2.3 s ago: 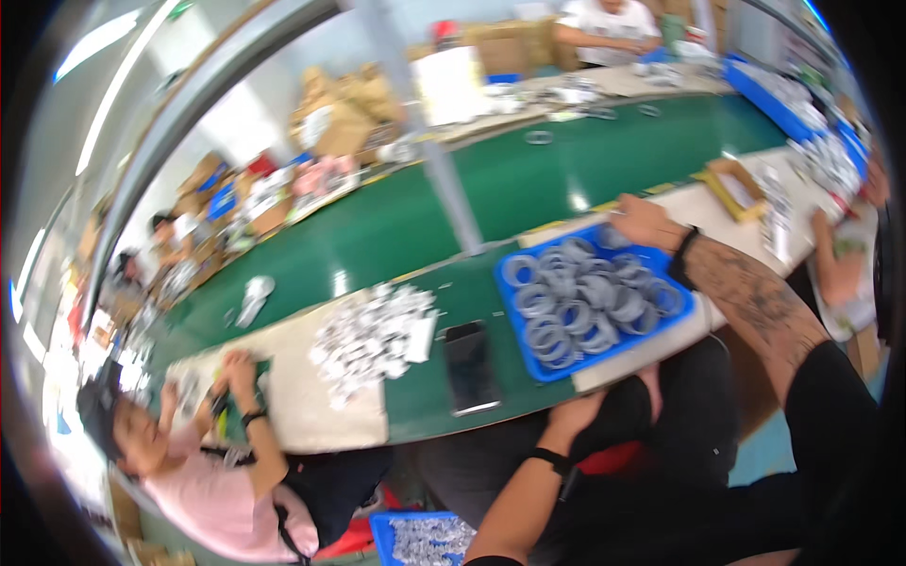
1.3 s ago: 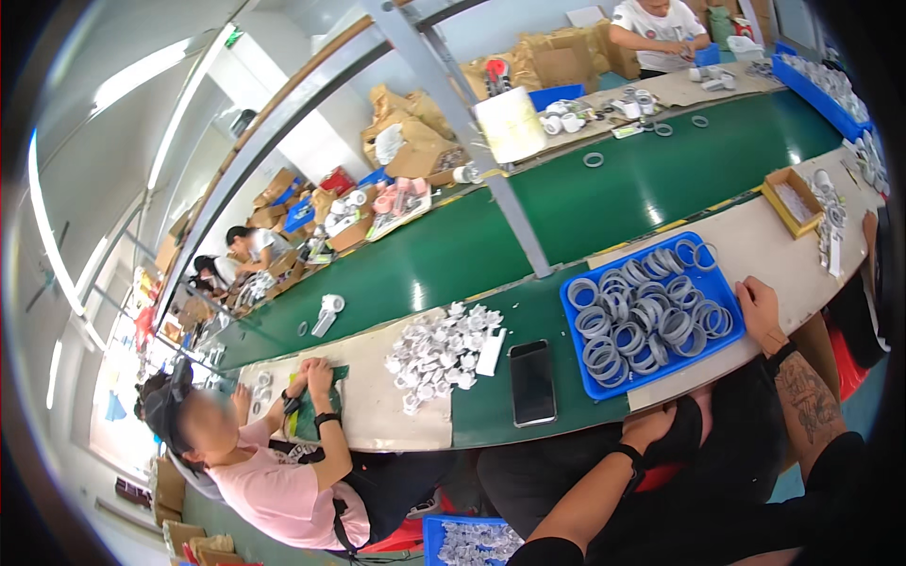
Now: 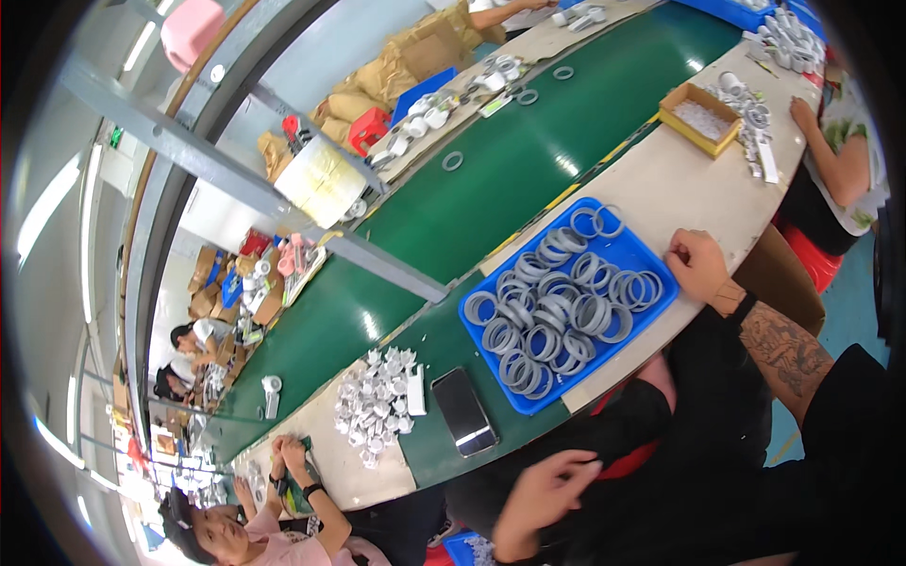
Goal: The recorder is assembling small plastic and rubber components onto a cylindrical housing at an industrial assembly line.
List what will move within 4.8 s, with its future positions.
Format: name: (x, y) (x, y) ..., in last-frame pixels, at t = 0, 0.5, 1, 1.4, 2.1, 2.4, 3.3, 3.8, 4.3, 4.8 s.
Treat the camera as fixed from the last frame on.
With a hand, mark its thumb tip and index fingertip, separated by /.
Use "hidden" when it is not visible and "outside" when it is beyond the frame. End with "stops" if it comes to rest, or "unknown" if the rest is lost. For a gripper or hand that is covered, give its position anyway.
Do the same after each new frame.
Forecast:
white plastic handle cover: (416, 392) (413, 393) (416, 421) (428, 428) stops
left hand: (594, 469)/(594, 461) (425, 400)/(408, 399) (428, 431)/(410, 430) (406, 392)/(401, 396) (409, 338)/(403, 341) (610, 447)/(611, 443) (571, 419)/(542, 410) (612, 431)/(606, 425) (610, 417)/(607, 415) (607, 416)/(604, 415)
right hand: (675, 260)/(682, 259) (677, 262)/(683, 263) (675, 265)/(682, 266) (676, 264)/(681, 265) (671, 266)/(676, 266) (672, 263)/(677, 262) (589, 414)/(590, 410) (618, 433)/(623, 428) (611, 412)/(608, 411) (614, 416)/(611, 413)

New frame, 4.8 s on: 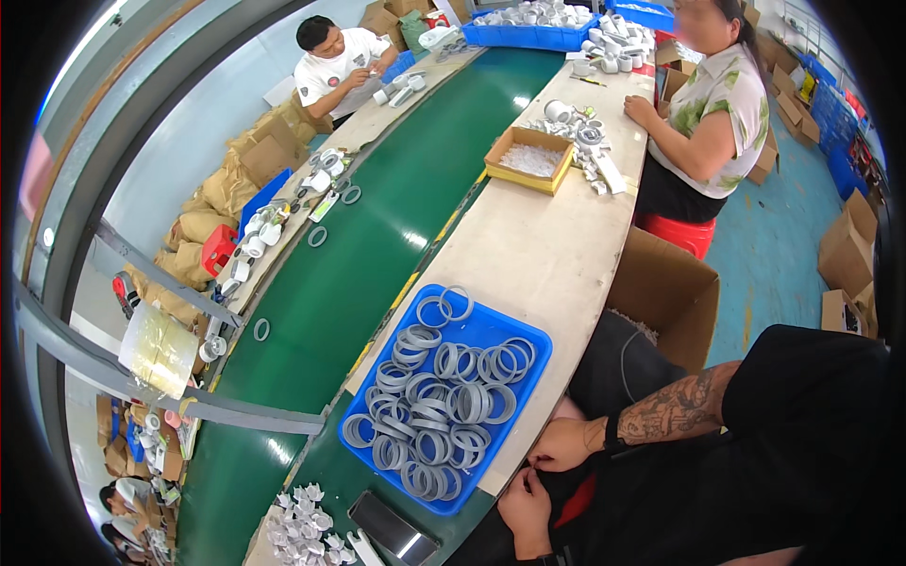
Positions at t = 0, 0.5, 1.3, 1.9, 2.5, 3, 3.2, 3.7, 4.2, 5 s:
left hand: (537, 472)/(533, 471) (537, 475)/(535, 478) (541, 474)/(537, 479) (538, 472)/(535, 472) (537, 469)/(534, 469) (546, 462)/(542, 463) stops
right hand: (543, 469)/(539, 467) (541, 469)/(539, 468) (544, 470)/(544, 467) (540, 468)/(540, 465) (543, 467)/(541, 464) (550, 460)/(548, 454) (548, 463)/(552, 454) (714, 274)/(713, 301) (283, 126)/(259, 139) (420, 262)/(443, 297)

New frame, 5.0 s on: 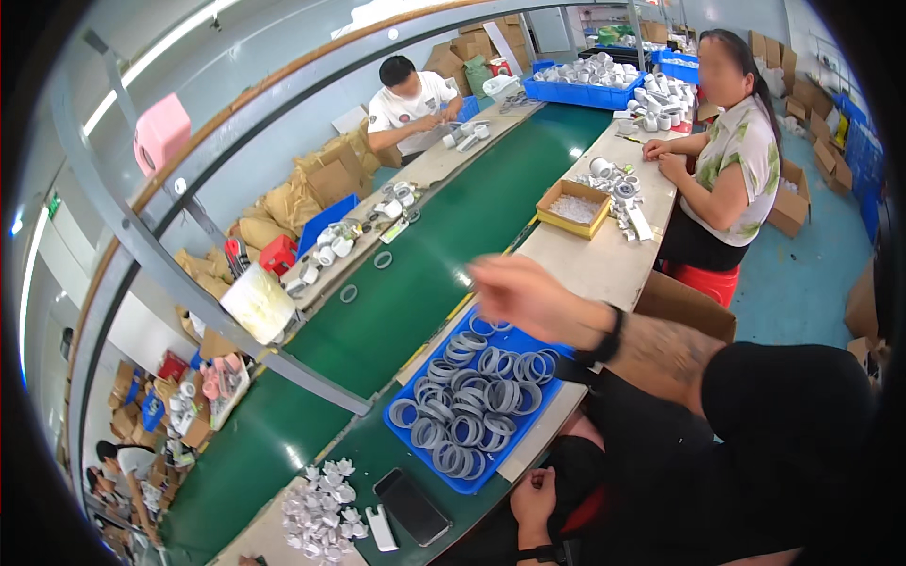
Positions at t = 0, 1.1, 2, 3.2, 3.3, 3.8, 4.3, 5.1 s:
left hand: (557, 470)/(549, 478) (488, 464)/(448, 468) (491, 461)/(459, 466) (485, 472)/(460, 470) stops
right hand: (484, 268)/(497, 295) (577, 339)/(589, 340) (494, 346)/(468, 321) (480, 352)/(459, 327) (483, 355)/(465, 332) (489, 353)/(467, 328) (491, 357)/(477, 338) (491, 361)/(478, 342)

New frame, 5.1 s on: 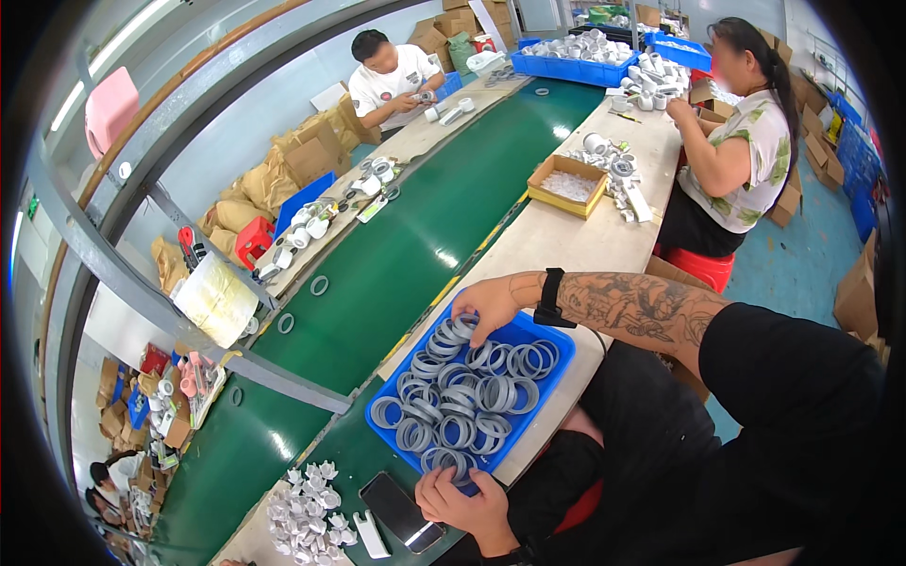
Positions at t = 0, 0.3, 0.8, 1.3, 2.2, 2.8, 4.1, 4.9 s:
stack of gray rings: (459, 328) (457, 330) (458, 333) (458, 332) (449, 315) (440, 340) (431, 342) (426, 349)
right hand: (480, 352)/(465, 330) (479, 352)/(464, 328) (478, 353)/(466, 330) (476, 356)/(468, 331) (454, 345)/(448, 313) (447, 356)/(444, 325) (438, 362)/(433, 324) (435, 367)/(424, 337)

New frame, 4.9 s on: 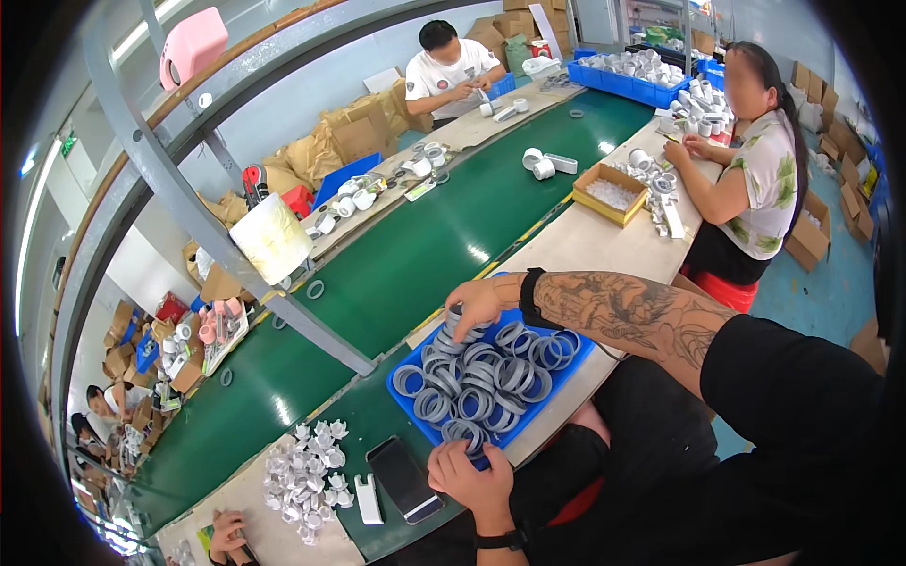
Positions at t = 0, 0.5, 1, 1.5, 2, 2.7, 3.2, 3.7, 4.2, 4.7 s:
stack of gray rings: (456, 327) (454, 335) (449, 314) (541, 507) (525, 508) (533, 508) (532, 512) (532, 514) (544, 523) (490, 504)
left hand: (491, 452)/(472, 447) (492, 452)/(474, 446) (491, 453)/(464, 449) (528, 515)/(530, 468) (524, 514)/(514, 483) (524, 514)/(516, 478) (550, 507)/(532, 482) (543, 516)/(527, 488) (545, 521)/(532, 492) (505, 517)/(442, 474)
right hand: (462, 344)/(455, 316) (466, 358)/(447, 333) (464, 347)/(445, 315) (564, 525)/(519, 509) (551, 537)/(499, 500) (557, 530)/(506, 510) (567, 527)/(501, 507) (573, 527)/(503, 503) (561, 556)/(496, 532) (530, 516)/(476, 491)

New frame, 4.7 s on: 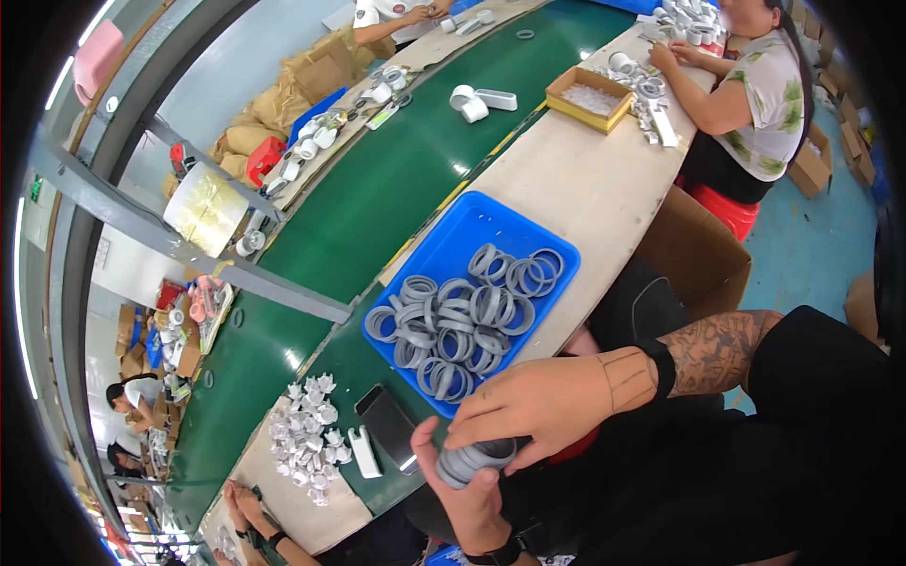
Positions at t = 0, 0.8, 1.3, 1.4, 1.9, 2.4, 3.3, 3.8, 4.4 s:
stack of gray rings: (474, 457) (488, 454) (488, 449) (489, 448) (491, 447) (488, 451) (450, 309) (435, 250) (445, 263)
left hand: (488, 473)/(426, 423) (495, 467)/(450, 397) (482, 478)/(445, 400) (482, 471)/(451, 401) (499, 472)/(460, 401) (493, 466)/(450, 401) (545, 436)/(504, 394) (404, 477)/(405, 473) (373, 468)/(367, 464)
right hand: (518, 468)/(456, 446) (506, 476)/(450, 446) (506, 471)/(454, 439) (503, 468)/(450, 438) (508, 470)/(456, 443) (509, 474)/(456, 443) (538, 456)/(503, 449) (439, 280)/(417, 246) (420, 243)/(404, 221)

